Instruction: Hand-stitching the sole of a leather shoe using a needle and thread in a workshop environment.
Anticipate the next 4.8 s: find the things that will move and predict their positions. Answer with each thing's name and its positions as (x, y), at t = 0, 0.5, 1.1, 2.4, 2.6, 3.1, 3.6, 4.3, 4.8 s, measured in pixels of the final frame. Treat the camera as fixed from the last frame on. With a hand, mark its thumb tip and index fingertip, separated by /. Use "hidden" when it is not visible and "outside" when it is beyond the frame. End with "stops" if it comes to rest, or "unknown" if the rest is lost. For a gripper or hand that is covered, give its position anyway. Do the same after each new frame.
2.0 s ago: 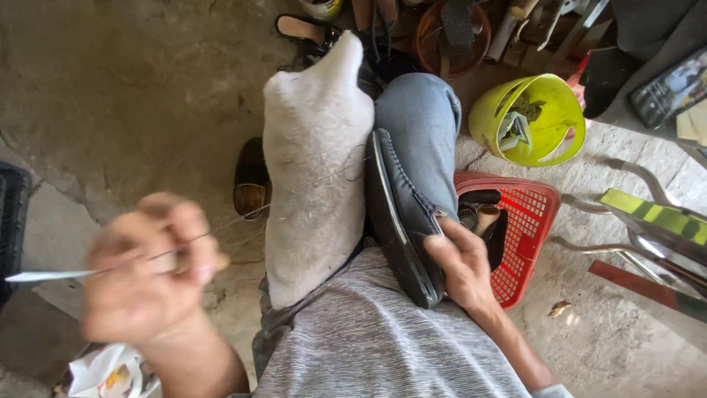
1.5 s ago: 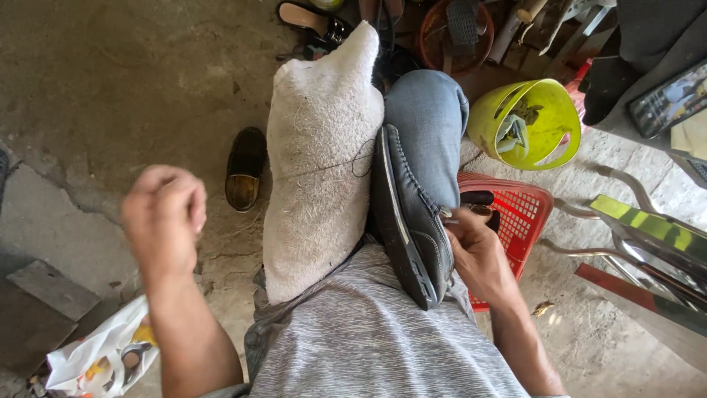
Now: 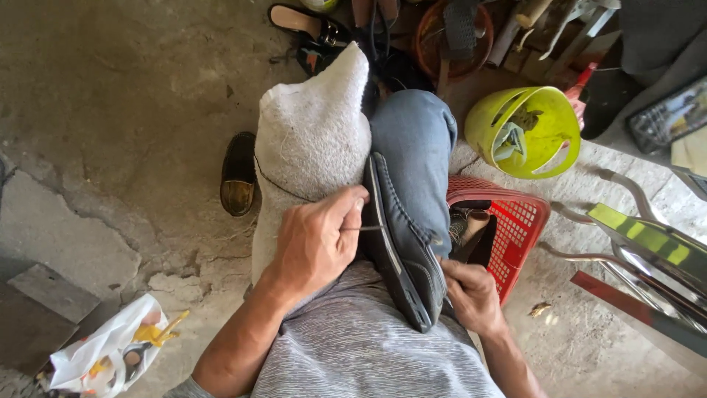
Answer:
black leather loafer: (404, 241) (404, 241) (402, 240) (424, 251) (426, 245) (406, 233) (407, 229) (408, 228) (383, 261)
wooden-handled stitching awl: (353, 230) (348, 224) (355, 245) (384, 218) (375, 220) (336, 202) (342, 200) (354, 191) (297, 224)
dark stitching thread: (278, 188) (274, 186) (289, 199) (289, 199) (289, 199) (289, 199) hidden hidden hidden
left hand: (356, 204)/(367, 201) (357, 203)/(363, 192) (358, 234)/(375, 210) (371, 234)/(412, 206) (362, 237)/(406, 206) (340, 219)/(373, 188) (334, 211)/(383, 185) (359, 198)/(387, 180) (314, 231)/(334, 209)
right hand: (441, 278)/(434, 259) (458, 280)/(440, 264) (410, 276)/(397, 248) (463, 262)/(423, 238) (460, 263)/(419, 235) (406, 270)/(420, 274) (406, 263)/(426, 270) (404, 263)/(424, 269) (535, 304)/(539, 286)

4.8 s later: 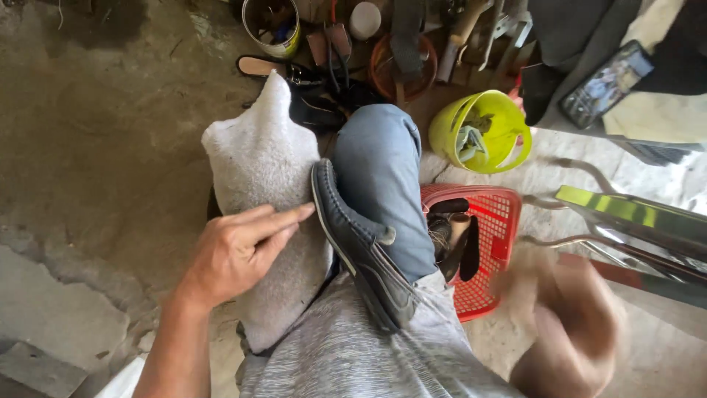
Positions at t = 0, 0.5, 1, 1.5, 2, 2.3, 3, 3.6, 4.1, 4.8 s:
black leather loafer: (362, 245) (381, 242) (366, 238) (364, 236) (374, 235) (370, 231) (359, 243) (364, 242) (369, 238) (368, 235)
wooden-handled stitching awl: (276, 224) (296, 231) (278, 233) (281, 233) (292, 229) (283, 231) (303, 205) (322, 195) (305, 210) (319, 202)
left hand: (294, 229)/(309, 206) (314, 226)/(334, 209) (299, 226)/(320, 210) (302, 224)/(323, 207) (306, 221)/(327, 202) (302, 230)/(323, 211) (310, 210)/(331, 201) (330, 193)/(347, 195) (313, 211)/(331, 196) (337, 211)/(308, 211)

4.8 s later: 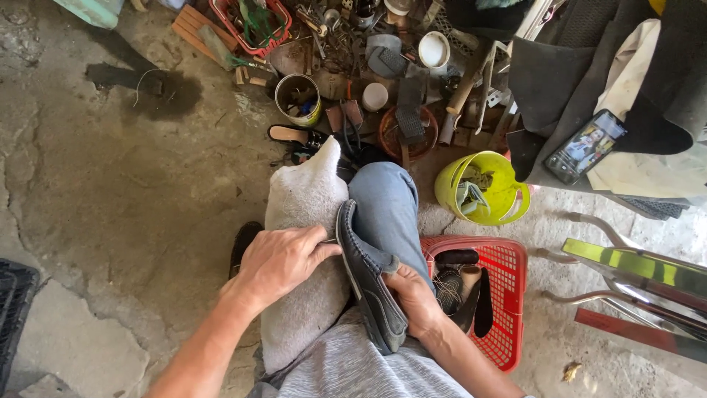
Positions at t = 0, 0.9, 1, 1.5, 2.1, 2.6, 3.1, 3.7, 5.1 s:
wooden-handled stitching awl: (323, 242) (313, 247) (318, 247) (302, 247) (305, 247) (270, 253) (272, 254) (261, 264) (291, 270)
dark stitching thread: hidden hidden hidden hidden hidden (303, 246) (321, 249) (304, 246) (309, 252)
left hand: (338, 249)/(313, 250) (335, 251)/(302, 264) (319, 249)/(305, 269) (311, 253)/(322, 248) (339, 240)/(310, 256) (298, 264)/(254, 272) (295, 247)/(273, 273) (288, 262)/(275, 271) (315, 262)/(302, 282)
right hand: (377, 272)/(373, 275) (382, 276)/(375, 272) (382, 276)/(377, 272) (384, 277)/(382, 279) (383, 274)/(379, 272) (384, 284)/(373, 271) (434, 315)/(421, 316) (324, 268)/(322, 235) (341, 255)/(330, 222)

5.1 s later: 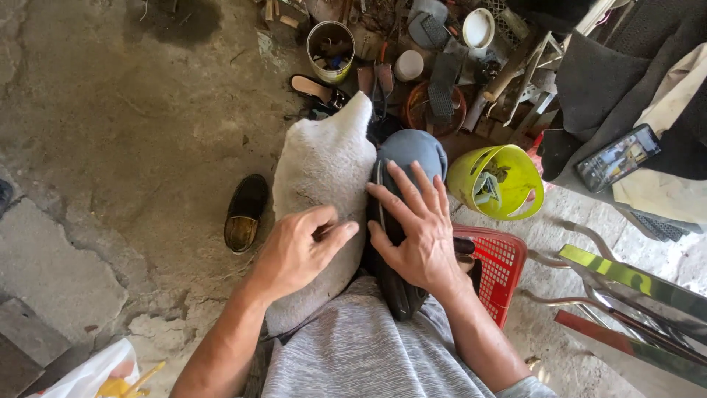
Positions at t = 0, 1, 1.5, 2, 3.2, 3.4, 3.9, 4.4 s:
black leather loafer: (395, 249) (398, 242) (400, 241) (395, 239) (413, 247) (426, 252) (419, 252) (405, 250)
wooden-handled stitching awl: (323, 230) (260, 222) (360, 232) (354, 238) (362, 233) (385, 222) (369, 219) (189, 212)
dark stitching thread: (345, 216) (333, 205) (332, 195) hidden hidden (318, 209) (413, 216) (330, 200)
left hand: (351, 227)/(331, 244) (293, 206)/(285, 210) (358, 222)/(367, 203) (355, 217)/(360, 196) (392, 213)/(387, 203) (406, 201)/(409, 191) (387, 223)/(383, 230) (208, 208)/(202, 195)
right hand: (373, 224)/(371, 188) (422, 268)/(424, 281) (457, 299)/(468, 305) (403, 260)/(401, 263) (437, 247)/(426, 238) (444, 253)/(429, 242) (434, 250)/(422, 248) (435, 263)/(426, 252)

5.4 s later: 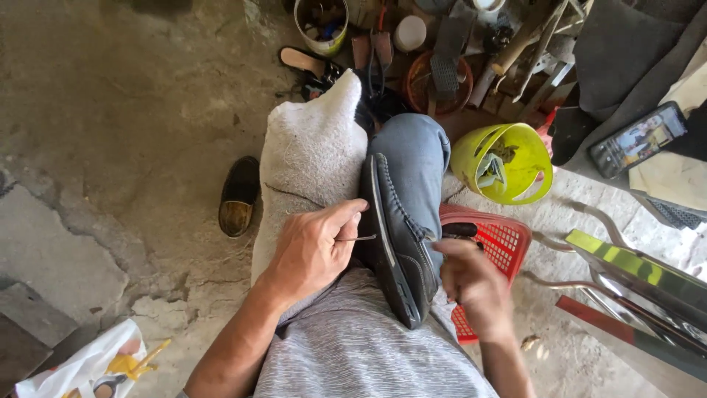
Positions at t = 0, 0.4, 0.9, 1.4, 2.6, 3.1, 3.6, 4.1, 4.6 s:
black leather loafer: (398, 240) (387, 236) (392, 233) (392, 233) (427, 263) (427, 262) (406, 238) (405, 231) (401, 233)
wooden-handled stitching awl: (347, 240) (346, 230) (346, 228) (352, 226) (416, 222) (411, 227) (344, 218) (350, 207) (341, 200)
dark stitching thread: (293, 195) (285, 198) (294, 191) (297, 191) (343, 192) stops
left hand: (354, 218)/(365, 205) (348, 218)/(358, 196) (351, 214)/(361, 194) (354, 211)/(363, 197) (400, 249)/(419, 218) (404, 244)/(428, 221) (346, 227)/(377, 207) (354, 220)/(386, 199) (344, 210)/(372, 196)
right hand: (453, 278)/(448, 261) (400, 267)/(396, 236) (425, 279)/(419, 256) (435, 295)/(423, 282) (462, 270)/(423, 240) (464, 274)/(421, 248) (417, 272)/(407, 266) (412, 269)/(411, 270) (404, 281)/(413, 274)

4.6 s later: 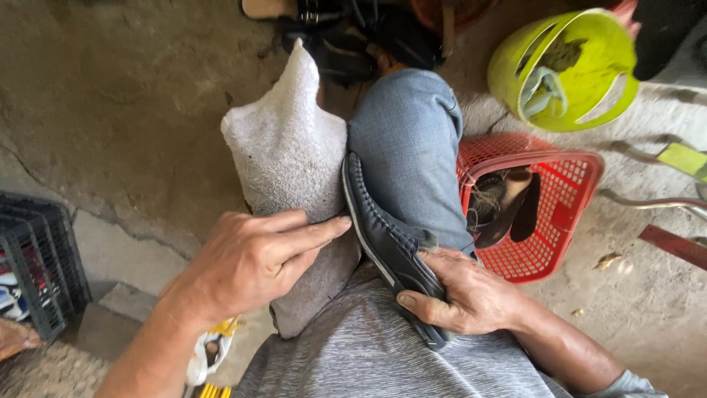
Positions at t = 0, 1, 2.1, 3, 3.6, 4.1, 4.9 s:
black leather loafer: (395, 245) (388, 291) (394, 250) (401, 245) (393, 244) (396, 246) (386, 251)
wooden-handled stitching awl: (309, 232) (297, 273) (302, 247) (311, 248) (322, 234) (225, 271) (323, 248)
dark stitching thread: (300, 234) (300, 234) hidden hidden hidden (297, 238) (323, 231)
left hand: (317, 240)/(346, 218) (317, 274)/(328, 251) (317, 259)/(339, 231) (329, 253)/(347, 231) (349, 243)/(315, 246) (258, 274)/(224, 293) (320, 239)/(322, 234)
right hand: (407, 299)/(422, 283) (502, 351)/(492, 347) (398, 247)/(405, 261) (407, 242)/(400, 241) (406, 227)/(398, 239) (430, 256)/(407, 247) (394, 291)/(400, 257)

